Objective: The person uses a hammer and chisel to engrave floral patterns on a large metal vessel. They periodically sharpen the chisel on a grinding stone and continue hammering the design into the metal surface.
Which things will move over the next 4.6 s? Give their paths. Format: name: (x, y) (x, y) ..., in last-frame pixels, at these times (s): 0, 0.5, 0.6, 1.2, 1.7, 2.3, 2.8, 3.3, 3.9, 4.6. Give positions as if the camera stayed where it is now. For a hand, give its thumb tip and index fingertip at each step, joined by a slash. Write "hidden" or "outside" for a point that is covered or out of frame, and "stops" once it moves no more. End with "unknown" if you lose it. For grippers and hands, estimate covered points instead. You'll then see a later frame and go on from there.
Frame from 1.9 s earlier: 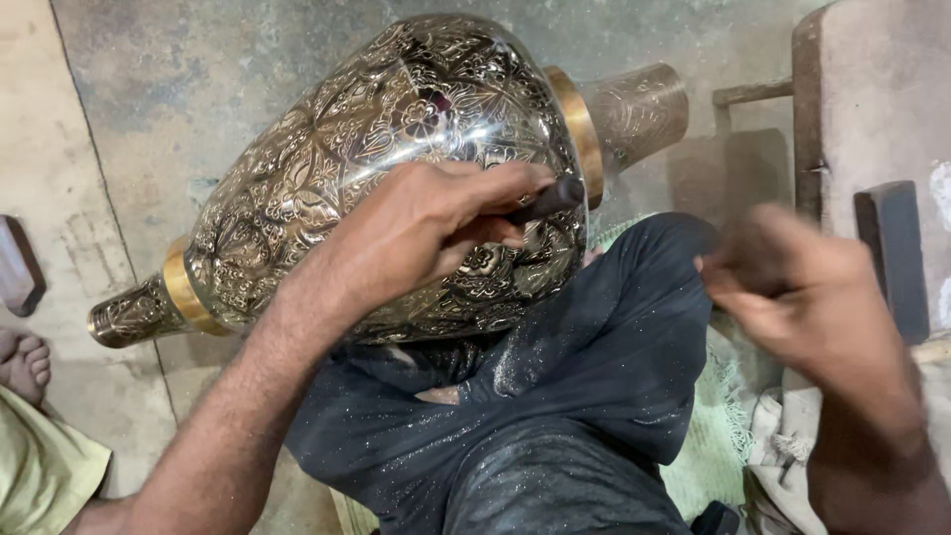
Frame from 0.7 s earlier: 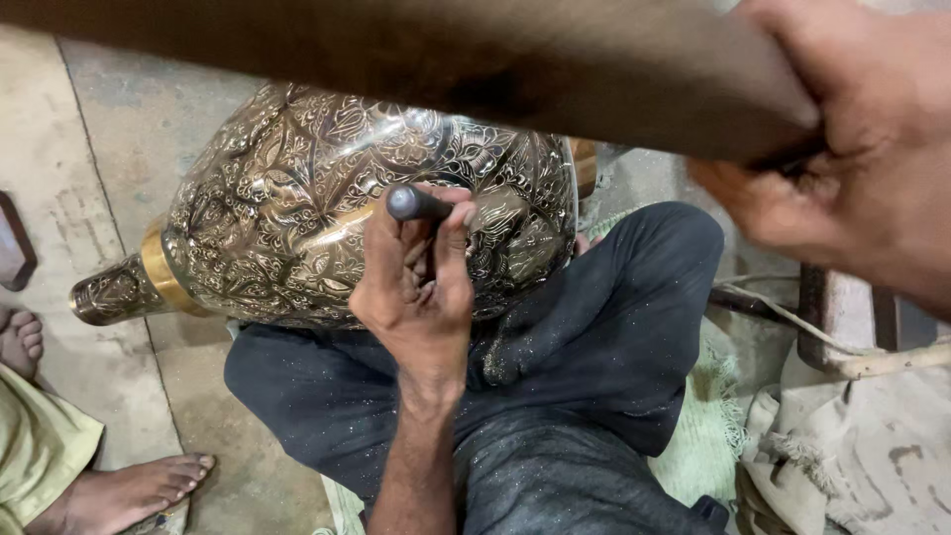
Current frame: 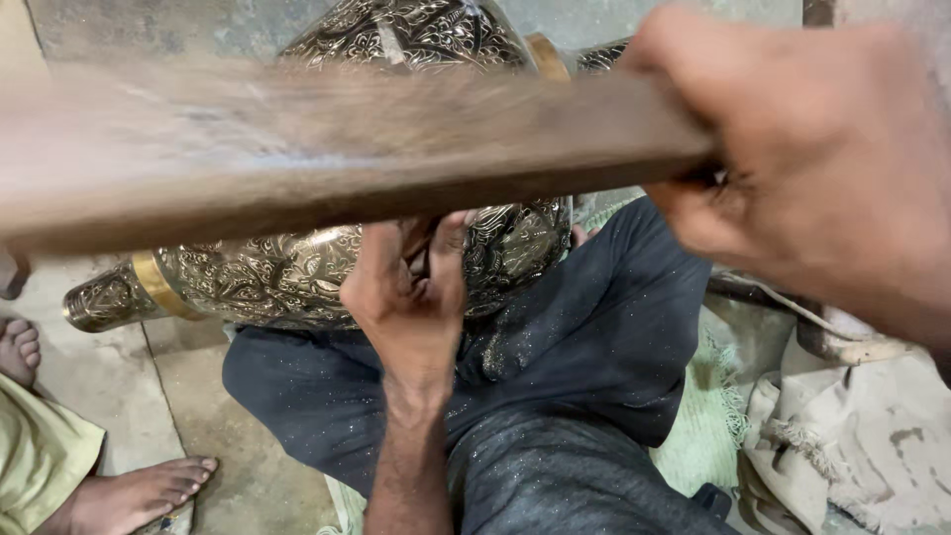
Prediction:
dark metal engraving chisel: (421, 245) (421, 251) (408, 251) (304, 246) (767, 389) outside (943, 340) outside outside (950, 329)
flat wooden mallet stick: (371, 156) (443, 177) (386, 170) (553, 363) (632, 430) (632, 430) (632, 430) hidden hidden hidden
left hand: (441, 219)/(429, 205) (439, 215)/(443, 210) (448, 215)/(447, 206) (362, 257)/(339, 215) (710, 385)/(782, 314) (880, 183)/(941, 122) outside outside outside outside
right hand: (654, 159)/(644, 89) (656, 147)/(646, 114) (642, 136)/(640, 109) (609, 403)/(605, 361) (752, 407)/(764, 366) (905, 310)/outside (928, 326)/(921, 302) (946, 322)/(938, 297) (950, 311)/outside (919, 319)/(930, 284)

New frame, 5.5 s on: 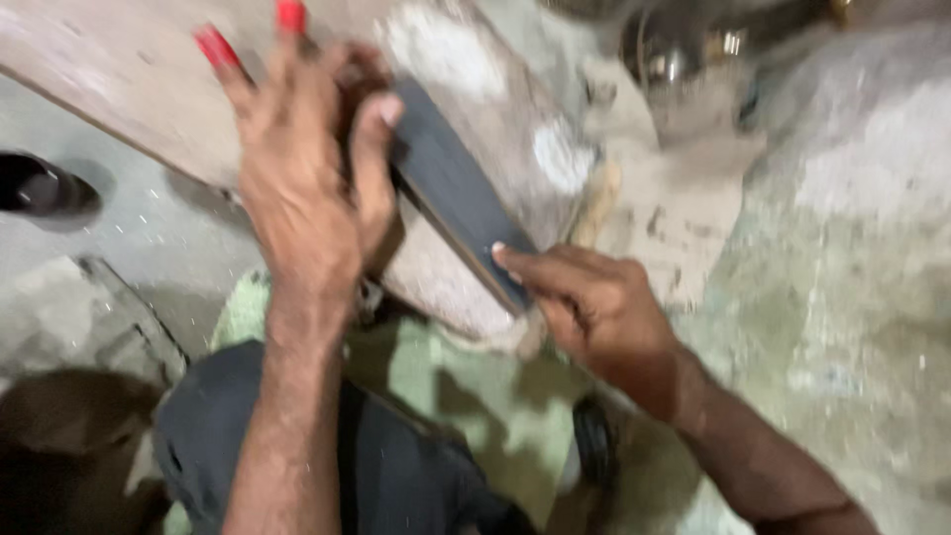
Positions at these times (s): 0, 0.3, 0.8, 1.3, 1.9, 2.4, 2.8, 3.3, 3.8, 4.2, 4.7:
dark metal engraving chisel: (553, 291) (565, 297) (544, 298) (533, 298) (560, 303) (547, 313) (544, 331) (552, 340) (543, 338) (540, 312) (590, 290)
left hand: (395, 112)/(370, 83) (387, 112)/(366, 83) (385, 120)/(366, 85) (378, 125)/(352, 89) (374, 118)/(351, 84) (386, 132)/(364, 95) (365, 147)/(333, 103) (371, 127)/(338, 87) (373, 146)/(352, 111) (340, 136)/(321, 105) (370, 132)/(344, 97)
right hand: (540, 298)/(509, 260) (546, 307)/(514, 268) (541, 312)/(507, 277) (528, 309)/(492, 271) (541, 303)/(501, 267) (533, 319)/(497, 285) (527, 309)/(484, 275) (534, 312)/(496, 279) (525, 316)/(489, 289) (531, 315)/(494, 288) (557, 281)/(535, 263)

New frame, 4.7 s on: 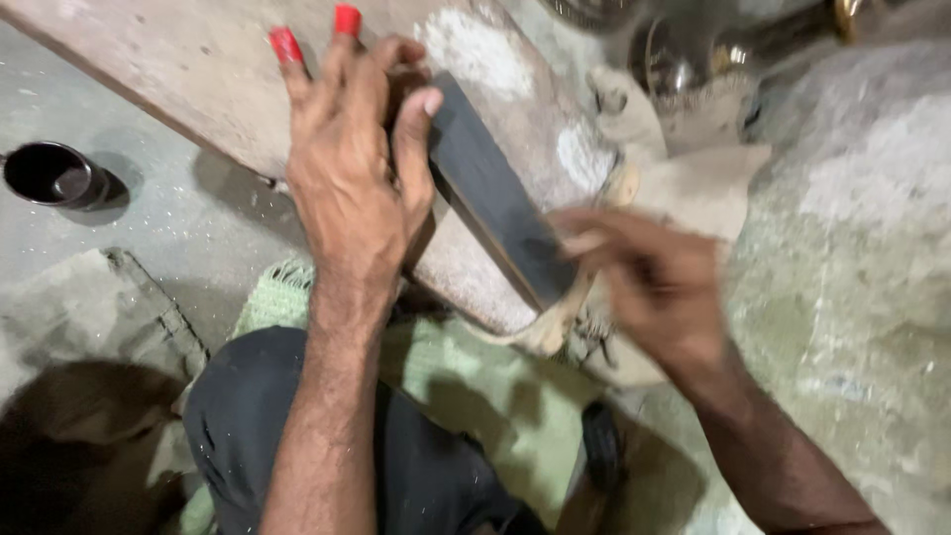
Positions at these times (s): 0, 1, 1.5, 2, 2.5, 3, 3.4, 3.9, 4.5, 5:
dark metal engraving chisel: (632, 265) (633, 270) (633, 272) (624, 265) (624, 256) (624, 255) (615, 258) (614, 251) (615, 251) (603, 243)
left hand: (431, 89)/(407, 51) (444, 68)/(420, 30) (450, 72)/(423, 22) (467, 70)/(436, 10) (466, 75)/(431, 15) (462, 79)/(430, 19) (467, 86)/(436, 14) (467, 83)/(428, 39) (444, 90)/(413, 44) (430, 93)/(399, 57)
right hand: (597, 256)/(576, 237) (644, 306)/(635, 308) (604, 267)/(597, 256) (590, 269)/(585, 252) (586, 262)/(588, 250) (586, 266)/(588, 250) (574, 274)/(576, 249) (560, 263)/(562, 251) (557, 260)/(560, 248) (548, 265)/(551, 250)

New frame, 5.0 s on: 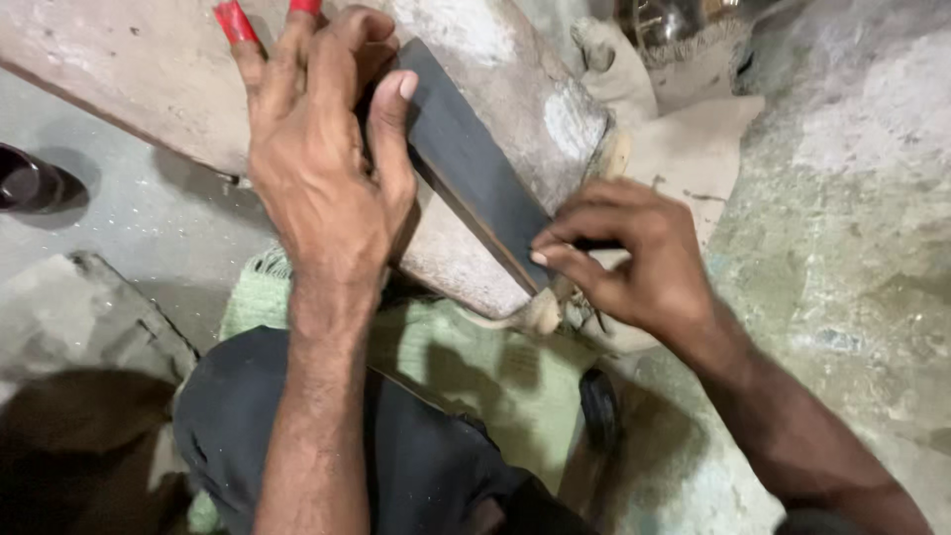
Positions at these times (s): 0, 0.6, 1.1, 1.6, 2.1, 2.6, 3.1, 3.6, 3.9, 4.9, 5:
dark metal engraving chisel: (591, 245) (573, 271) (588, 266) (581, 255) (571, 257) (561, 253) (563, 248) (577, 267) (570, 246) hidden hidden
left hand: (409, 97)/(375, 59) (398, 90)/(372, 50) (398, 113)/(370, 70) (401, 104)/(377, 72) (418, 114)/(393, 84) (410, 106)/(388, 75) (406, 85)/(379, 45) (423, 95)/(401, 53) (420, 93)/(401, 58) (425, 76)/(409, 32) (436, 75)/(419, 39)
right hand: (537, 269)/(539, 254) (521, 270)/(523, 255) (533, 269)/(536, 250) (529, 272)/(527, 256) (539, 282)/(540, 270) (528, 266)/(529, 256) (532, 255)/(537, 238) (525, 258)/(533, 244) (531, 249)/(532, 238) (515, 354)/(514, 363) (561, 321)/(560, 306)

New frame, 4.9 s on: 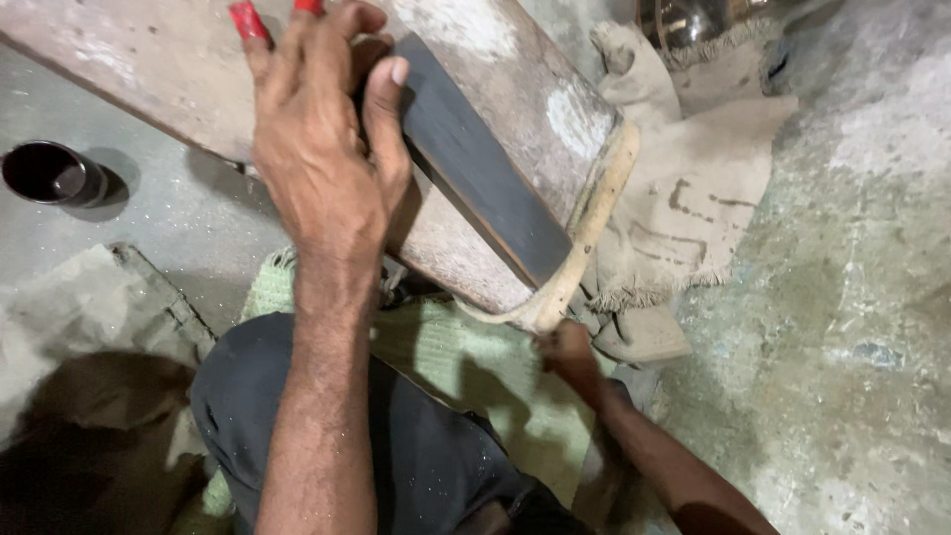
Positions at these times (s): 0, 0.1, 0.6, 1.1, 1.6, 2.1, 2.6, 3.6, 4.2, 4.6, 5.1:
dark metal engraving chisel: hidden hidden (607, 242) (591, 238) (591, 248) (584, 239) (583, 247) (589, 256) (573, 251) (590, 279) (590, 263)
left hand: (387, 57)/(361, 11) (397, 55)/(372, 17) (392, 47)/(357, 13) (393, 50)/outside (406, 53)/outside (410, 58)/outside (422, 56)/outside (421, 82)/(384, 37) (403, 91)/(376, 51) (393, 82)/(367, 43) (398, 90)/(365, 54)
right hand: (535, 337)/(534, 347) (579, 302)/(578, 286) (575, 242)/(568, 229) (569, 231)/(563, 224) (574, 228)/(570, 224) (550, 252)/(555, 225) (555, 250)/(541, 233) (551, 246)/(547, 230) (541, 260)/(534, 247) (538, 253)/(538, 244) (546, 263)/(538, 250)

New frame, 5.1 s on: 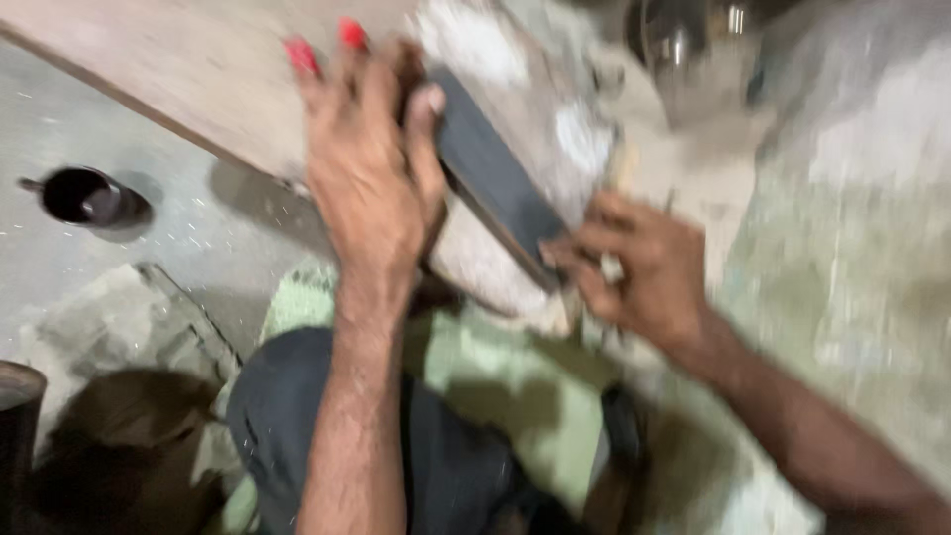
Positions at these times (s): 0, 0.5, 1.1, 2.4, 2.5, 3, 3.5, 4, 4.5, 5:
dark metal engraving chisel: (591, 260) (573, 253) (585, 272) (559, 246) (574, 263) (565, 240) (555, 244) (560, 268) stops
left hand: (433, 98)/(407, 67) (427, 107)/(405, 75) (423, 93)/(396, 51) (420, 92)/(399, 60) (412, 89)/(390, 56) (414, 86)/(386, 51) (419, 95)/(392, 57) (422, 95)/(399, 57) (417, 98)/(393, 60) (345, 225)/(307, 182)
right hand: (551, 260)/(545, 246) (542, 262)/(545, 255) (547, 268)/(537, 254) (524, 254)/(525, 240) (535, 254)/(530, 236) (542, 258)/(543, 247) (524, 254)/(528, 243) (528, 253)/(533, 241) (532, 260)/(536, 251) (527, 275)/(522, 259)

